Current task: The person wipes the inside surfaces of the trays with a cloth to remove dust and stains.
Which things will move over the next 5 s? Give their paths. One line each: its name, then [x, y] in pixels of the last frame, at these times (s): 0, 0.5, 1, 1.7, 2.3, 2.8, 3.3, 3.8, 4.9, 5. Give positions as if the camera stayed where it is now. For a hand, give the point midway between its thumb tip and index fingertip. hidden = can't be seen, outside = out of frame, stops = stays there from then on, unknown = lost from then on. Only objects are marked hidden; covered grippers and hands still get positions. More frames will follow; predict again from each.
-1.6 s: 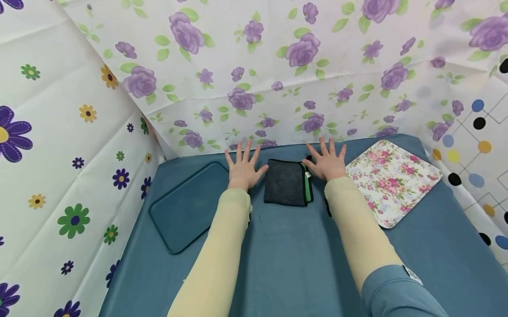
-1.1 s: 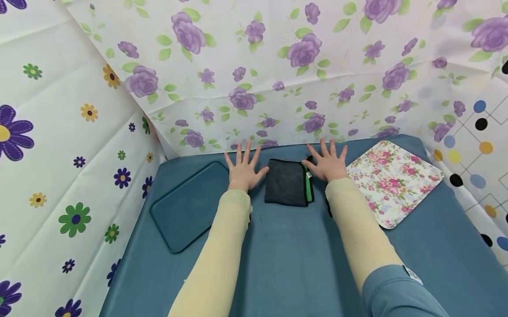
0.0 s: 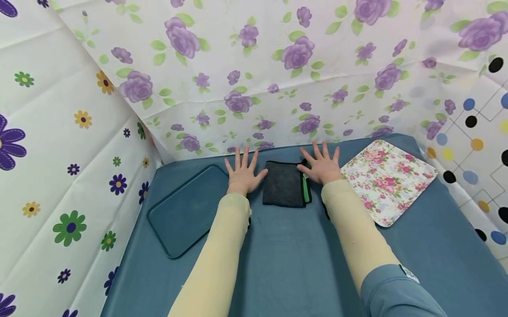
left hand: [259, 160] [263, 165] [257, 169] [246, 183] [230, 198] [217, 205] [215, 207] [216, 207] [210, 208] [210, 207]
right hand: [296, 158] [295, 159] [289, 164] [284, 187] unknown

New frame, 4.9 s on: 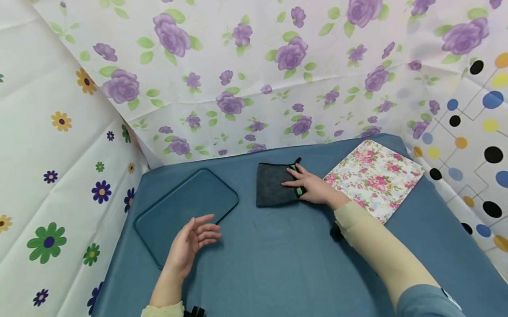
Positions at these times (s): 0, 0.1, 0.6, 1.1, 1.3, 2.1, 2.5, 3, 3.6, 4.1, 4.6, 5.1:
dark gray folded cloth: [278, 184] [278, 184] [274, 184] [272, 185] [272, 185] [285, 173] [302, 167] [315, 166] [324, 164] stops
left hand: [204, 213] [203, 213] [197, 216] [196, 215] [196, 215] [198, 211] [198, 210] [189, 200] [170, 199] [164, 203] [174, 205] [172, 204]
right hand: [287, 189] [286, 187] [279, 191] [277, 190] [278, 189] [286, 171] [303, 164] [317, 163] [327, 165] stops

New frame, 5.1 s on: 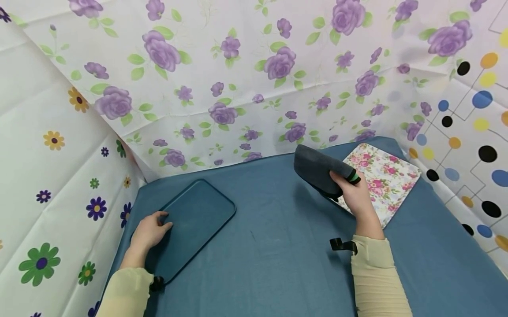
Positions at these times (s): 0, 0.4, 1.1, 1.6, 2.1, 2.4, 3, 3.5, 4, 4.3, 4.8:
dark gray folded cloth: [321, 171] [322, 170] [322, 170] [322, 170] [320, 169] [321, 165] [328, 162] [331, 163] [330, 159] [324, 155] [310, 152]
teal plastic tray: [183, 229] [182, 229] [183, 228] [183, 229] [182, 229] [183, 237] [204, 233] [221, 223] [243, 196] [264, 192] [278, 192]
left hand: [169, 217] [163, 212] [159, 210] [156, 212] [156, 208] [157, 213] [173, 221] [190, 221] [214, 206] [232, 200] [246, 196]
right hand: [323, 169] [324, 168] [323, 169] [324, 169] [323, 168] [324, 163] [332, 158] [336, 159] [332, 157] [328, 158] [317, 159]

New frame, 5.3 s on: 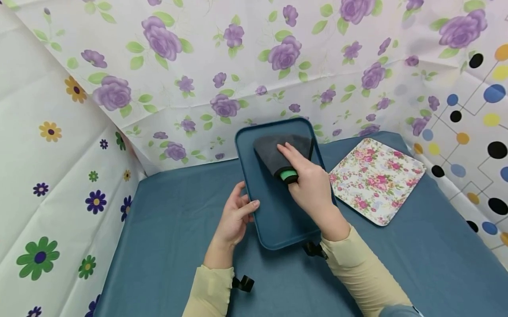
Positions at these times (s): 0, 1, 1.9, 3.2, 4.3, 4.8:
dark gray folded cloth: [282, 153] [275, 162] [272, 152] [296, 147] [296, 146] [291, 147]
right hand: [285, 158] [269, 175] [265, 164] [288, 158] [293, 159] [284, 158]

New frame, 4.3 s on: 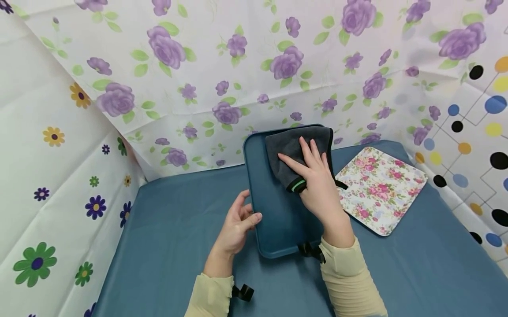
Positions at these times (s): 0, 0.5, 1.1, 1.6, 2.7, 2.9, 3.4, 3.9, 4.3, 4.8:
dark gray folded cloth: [298, 154] [292, 155] [284, 157] [277, 159] [286, 157] [293, 156] [295, 156] [295, 157] [287, 159] [276, 165]
teal plastic tray: [289, 191] [288, 188] [291, 184] [290, 183] [287, 181] [287, 182] [287, 182] [286, 182] [283, 180] [283, 179]
left hand: [257, 201] [257, 200] [259, 197] [258, 197] [256, 194] [256, 194] [255, 194] stops
right hand: [294, 167] [286, 166] [279, 169] [269, 172] [284, 169] [289, 168] [288, 167] [288, 168] [284, 171] [274, 180]

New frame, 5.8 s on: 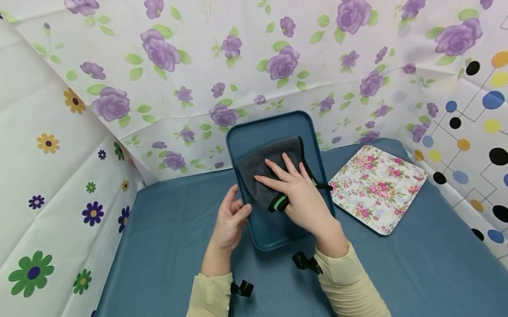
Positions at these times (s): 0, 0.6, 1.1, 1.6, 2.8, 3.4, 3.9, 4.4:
dark gray folded cloth: [272, 169] [286, 165] [283, 166] [273, 171] [266, 177] [277, 174] [280, 171] [281, 171]
left hand: [246, 191] [245, 190] [244, 190] [242, 188] [238, 187] stops
right hand: [271, 184] [284, 179] [281, 181] [272, 187] [266, 194] [276, 189] [280, 187] [281, 187]

